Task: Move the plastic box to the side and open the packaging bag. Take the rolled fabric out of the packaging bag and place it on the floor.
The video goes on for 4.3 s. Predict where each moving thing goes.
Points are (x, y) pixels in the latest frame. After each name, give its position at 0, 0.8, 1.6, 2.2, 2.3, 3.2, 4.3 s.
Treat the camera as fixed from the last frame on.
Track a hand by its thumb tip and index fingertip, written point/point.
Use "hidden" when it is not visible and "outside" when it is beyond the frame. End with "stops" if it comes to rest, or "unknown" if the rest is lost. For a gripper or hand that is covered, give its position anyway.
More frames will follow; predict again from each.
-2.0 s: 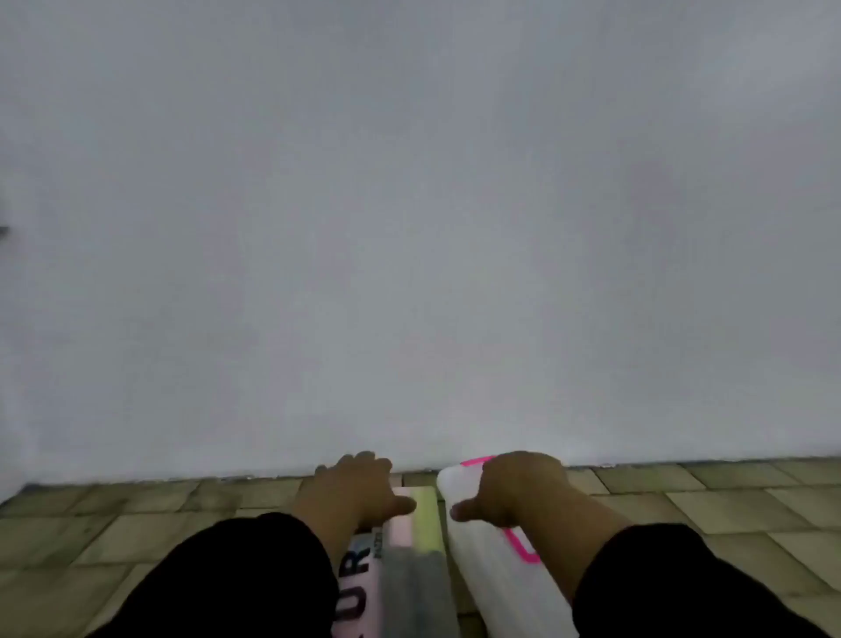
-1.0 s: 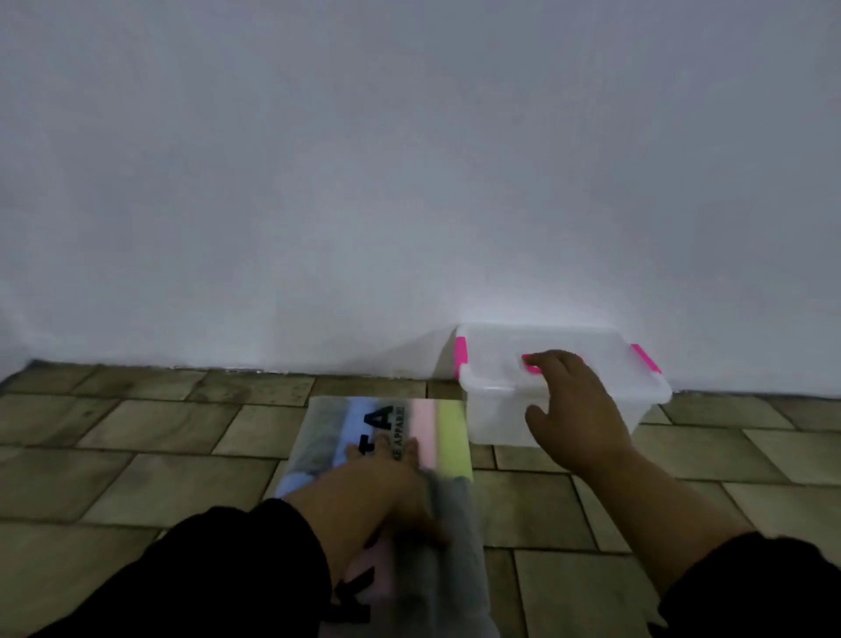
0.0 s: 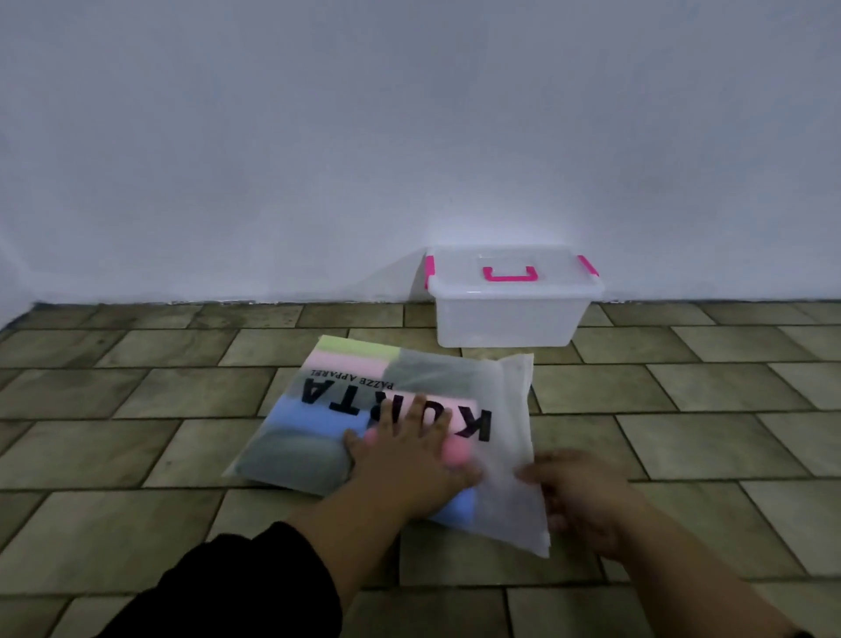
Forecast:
translucent KURTA packaging bag: (394, 431) (393, 412) (390, 411) (389, 416) (388, 409) (371, 409) (366, 409)
light pink fabric roll: (440, 413) (432, 394) (418, 384) (417, 385) (414, 380) (455, 380) (446, 381)
red-pink fabric roll: (447, 450) (411, 429) (411, 431) (387, 425) (386, 422) (455, 430) (449, 435)
dark green fabric roll: (438, 368) (433, 356) (426, 353) (428, 352) (428, 349) (421, 341) (423, 344)
blue fabric roll: (449, 505) (389, 466) (388, 468) (448, 488) (443, 485) (409, 473) (424, 482)
dark green fabric roll: (328, 392) (331, 380) stops
yellow-green fabric roll: (359, 349) (358, 339) (355, 334) stops
blue fabric roll: (315, 421) (317, 407) (316, 408) (317, 407) (317, 405) (307, 399) (305, 404)
dark green fabric roll: (292, 460) (297, 445) (295, 447) (298, 442) (297, 439) (279, 430) (282, 441)
left hand: (484, 467)/(450, 401) (522, 504)/(510, 497) (513, 503)/(514, 482) (505, 415)/(493, 421) (502, 408)/(490, 414) (432, 407)/(456, 366) (442, 428)/(431, 369)
right hand: (518, 475)/(511, 475) (524, 501)/(524, 516) (512, 340)/(507, 344) (529, 436)/(503, 443) (511, 460)/(504, 449) (473, 461)/(454, 444) (455, 413)/(456, 402)

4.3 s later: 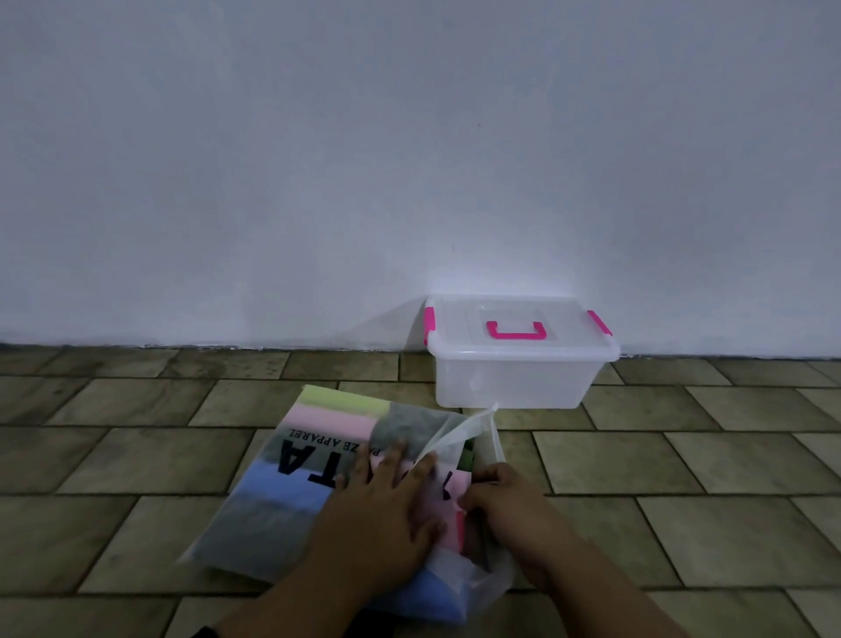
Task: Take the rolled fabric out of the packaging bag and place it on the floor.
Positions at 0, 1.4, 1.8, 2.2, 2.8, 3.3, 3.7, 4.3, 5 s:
light pink fabric roll: (453, 485) (466, 491) (476, 496) (586, 426) (509, 437) stops
dark green fabric roll: (467, 456) hidden hidden (468, 476) (461, 460) (510, 465) (557, 441) (549, 449) (549, 449)
red-pink fabric roll: (451, 529) (456, 536) (455, 537) (460, 536) (451, 516) (450, 515) (451, 522) (454, 523) (579, 435)
blue fabric roll: (420, 592) (425, 601) (421, 597) (420, 599) (410, 581) (410, 580) (403, 583) (401, 590) (402, 591)
left hand: (443, 521)/(431, 444) (447, 519)/(436, 445) (447, 517)/(434, 442) (463, 509)/(437, 438) (437, 490)/(422, 421) (437, 491)/(417, 419) (435, 498)/(418, 423) (438, 504)/(415, 426) (443, 502)/(414, 419)
right hand: (458, 503)/(459, 485) (477, 524)/(480, 485) (485, 511)/(491, 481) (595, 456)/(613, 439) (450, 476)/(454, 449) (551, 483)/(543, 455) (550, 475)/(579, 464) (446, 541)/(436, 515) (584, 461)/(595, 444)

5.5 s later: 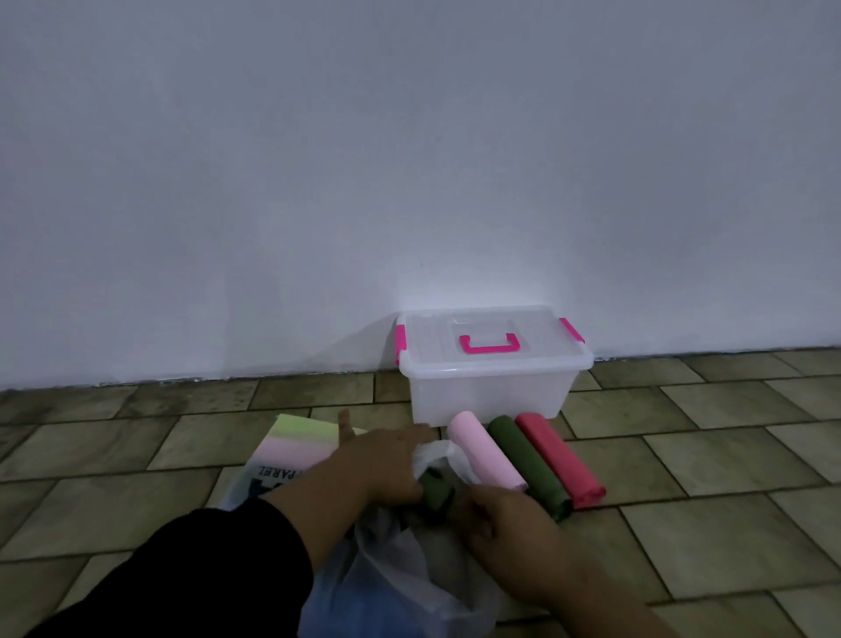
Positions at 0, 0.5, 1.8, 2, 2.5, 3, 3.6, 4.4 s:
translucent KURTA packaging bag: (348, 533) (326, 538) (333, 548) (327, 537) (317, 542) (322, 543) (325, 540) (327, 560)
dark green fabric roll: (435, 489) (417, 495) (613, 449) stops
blue fabric roll: (361, 609) (363, 619) outside (425, 593) (415, 593) (493, 521) (575, 452) (575, 452)
light pink fabric roll: (294, 455) (298, 458) (302, 470) (295, 471) (294, 468) (294, 466) (294, 463) (299, 482)
dark green fabric roll: hidden hidden (281, 507) (276, 508) (276, 502) (275, 501) (267, 498) (290, 525)
yellow-green fabric roll: (310, 429) (318, 434) (318, 443) (311, 442) (311, 442) (309, 439) (312, 437) (310, 454)
blue fabric roll: (243, 533) (239, 532) (248, 545) (250, 545) (243, 540) (245, 540) (229, 538) (264, 572)
dark green fabric roll: hidden hidden (205, 596) (218, 601) (206, 598) (206, 601) (197, 594) (245, 635)
left hand: (425, 484)/(430, 418) (406, 525)/(397, 446) outside/(423, 515) (410, 611)/(421, 496) (408, 605)/(395, 484) (419, 595)/(388, 487) (401, 540)/(369, 451) (235, 490)/(226, 504)
right hand: (465, 517)/(450, 511) (407, 509)/(414, 469) (481, 518)/(465, 479) (475, 553)/(450, 512) (421, 601)/(414, 535) (534, 503)/(530, 468) (490, 494)/(526, 440) (451, 637)/(474, 541)

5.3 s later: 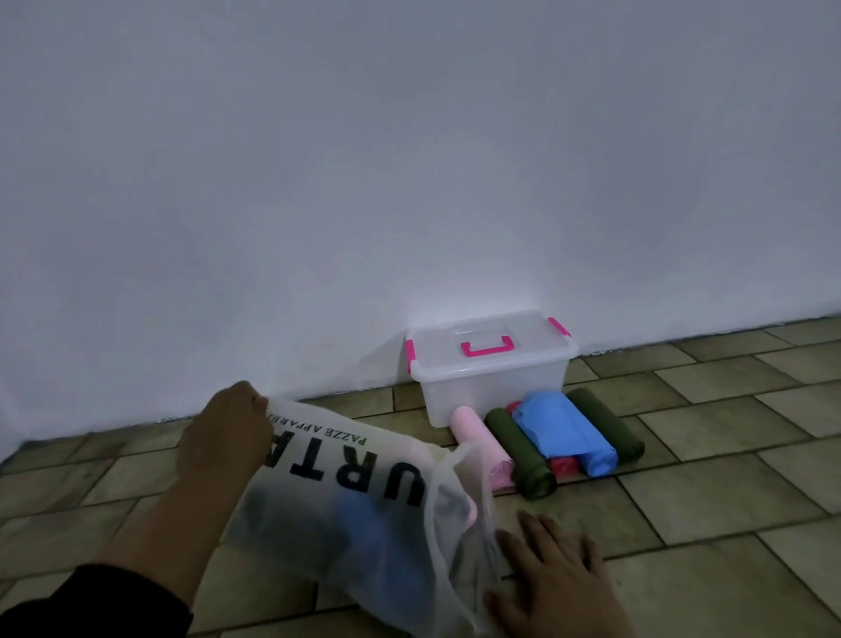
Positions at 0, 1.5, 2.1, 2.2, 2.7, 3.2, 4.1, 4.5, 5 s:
translucent KURTA packaging bag: (365, 506) (336, 512) (341, 520) (343, 528) (335, 530) (344, 529) (341, 519) (344, 515) (343, 526)
light pink fabric roll: (440, 480) (446, 497) (542, 417) (532, 417) (546, 462) stops
dark green fabric roll: hidden (428, 545) (434, 540) (441, 541) (433, 535) (551, 427) (579, 447) stops
yellow-green fabric roll: (427, 454) (403, 449) (405, 453) (405, 455) (402, 455) (402, 456) (426, 472) (438, 464) (541, 411)
blue fabric roll: (378, 546) hidden (334, 509) (336, 515) hidden hidden (374, 563) (370, 567) (391, 565)
left hand: (251, 398)/(254, 415) (406, 505)/(389, 451) (415, 512)/(391, 454) (419, 514)/(392, 458) (409, 518)/(388, 460) (410, 515)/(389, 459) (410, 491)/(398, 424) (403, 488)/(381, 437) (420, 536)/(386, 461)
right hand: (483, 587)/(493, 518) (461, 499)/(458, 479) (556, 441)/(559, 420) (543, 440)/(548, 420) (427, 564)/(420, 511) (599, 419)/(590, 403) (423, 478)/(417, 451) (456, 470)/(445, 441) (547, 426)/(576, 406)

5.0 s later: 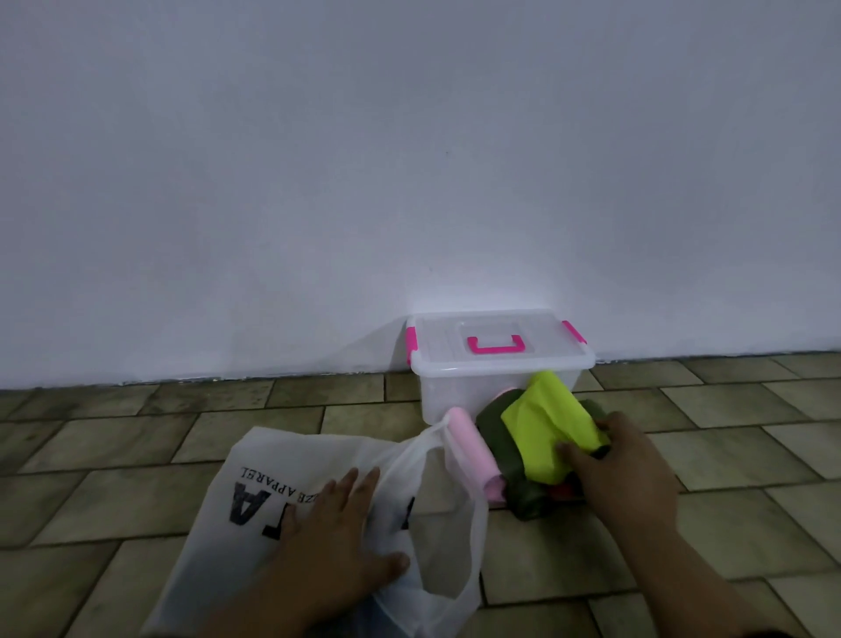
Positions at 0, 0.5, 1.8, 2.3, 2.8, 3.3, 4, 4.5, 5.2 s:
translucent KURTA packaging bag: (322, 533) (324, 555) (364, 509) (325, 537) (326, 528) (328, 530) (331, 532) (327, 532) (302, 456)
yellow-green fabric roll: (552, 425) (532, 437) stops
blue fabric roll: (372, 582) (398, 587) (485, 619) (464, 583) (475, 562) (453, 531) (576, 541) (625, 572) (625, 572)
dark green fabric roll: hidden hidden outside (424, 611) (415, 590) (427, 584) (420, 583) (423, 578) (489, 542)
left hand: (409, 553)/(375, 461) (401, 583)/(375, 480) (263, 371)/(263, 391) (431, 589)/(374, 480) (395, 582)/(353, 498) (406, 583)/(359, 501) (400, 579)/(360, 501) (387, 577)/(351, 499) (406, 409)/(402, 438)
right hand: (559, 442)/(592, 424) (441, 589)/(442, 535) outside (439, 607)/(483, 592) (485, 590)/(492, 541) (445, 576)/(459, 525) (567, 575)/(583, 506) (421, 596)/(407, 538) (467, 597)/(505, 548)

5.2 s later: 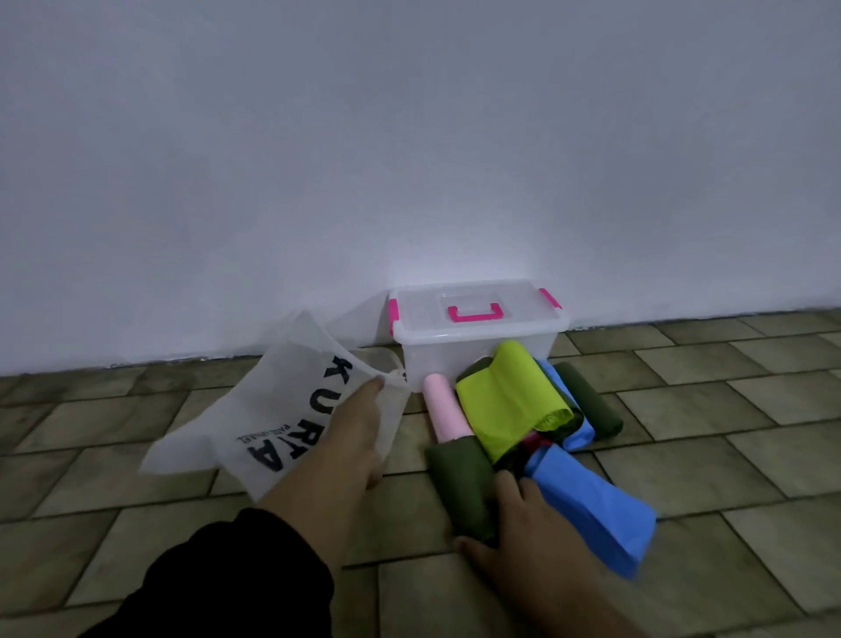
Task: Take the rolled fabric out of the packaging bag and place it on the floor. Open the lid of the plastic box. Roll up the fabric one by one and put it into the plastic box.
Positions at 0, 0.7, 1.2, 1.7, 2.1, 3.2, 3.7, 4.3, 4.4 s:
clear lid with pink handle: (477, 309) (477, 309) (477, 309) (477, 309) (477, 309) (641, 326) (640, 369) (650, 394) (650, 394)
translucent KURTA packaging bag: (289, 418) (271, 414) stops
blue fabric roll: (591, 505) (534, 484) (500, 471) (500, 471) (500, 471) (500, 471) (500, 471) (500, 494) (497, 497)
dark green fabric roll: (467, 487) (456, 477) (446, 449) (446, 449) (446, 449) (446, 449) (446, 449) (448, 495) (450, 498)
left hand: (388, 373)/(386, 402) (476, 529)/(474, 459) (434, 344)/(406, 316) (401, 312)/(385, 329) (369, 320)/(363, 323) (425, 335)/(388, 310) (428, 342)/(411, 306) (463, 527)/(443, 487) (481, 555)/(463, 509)

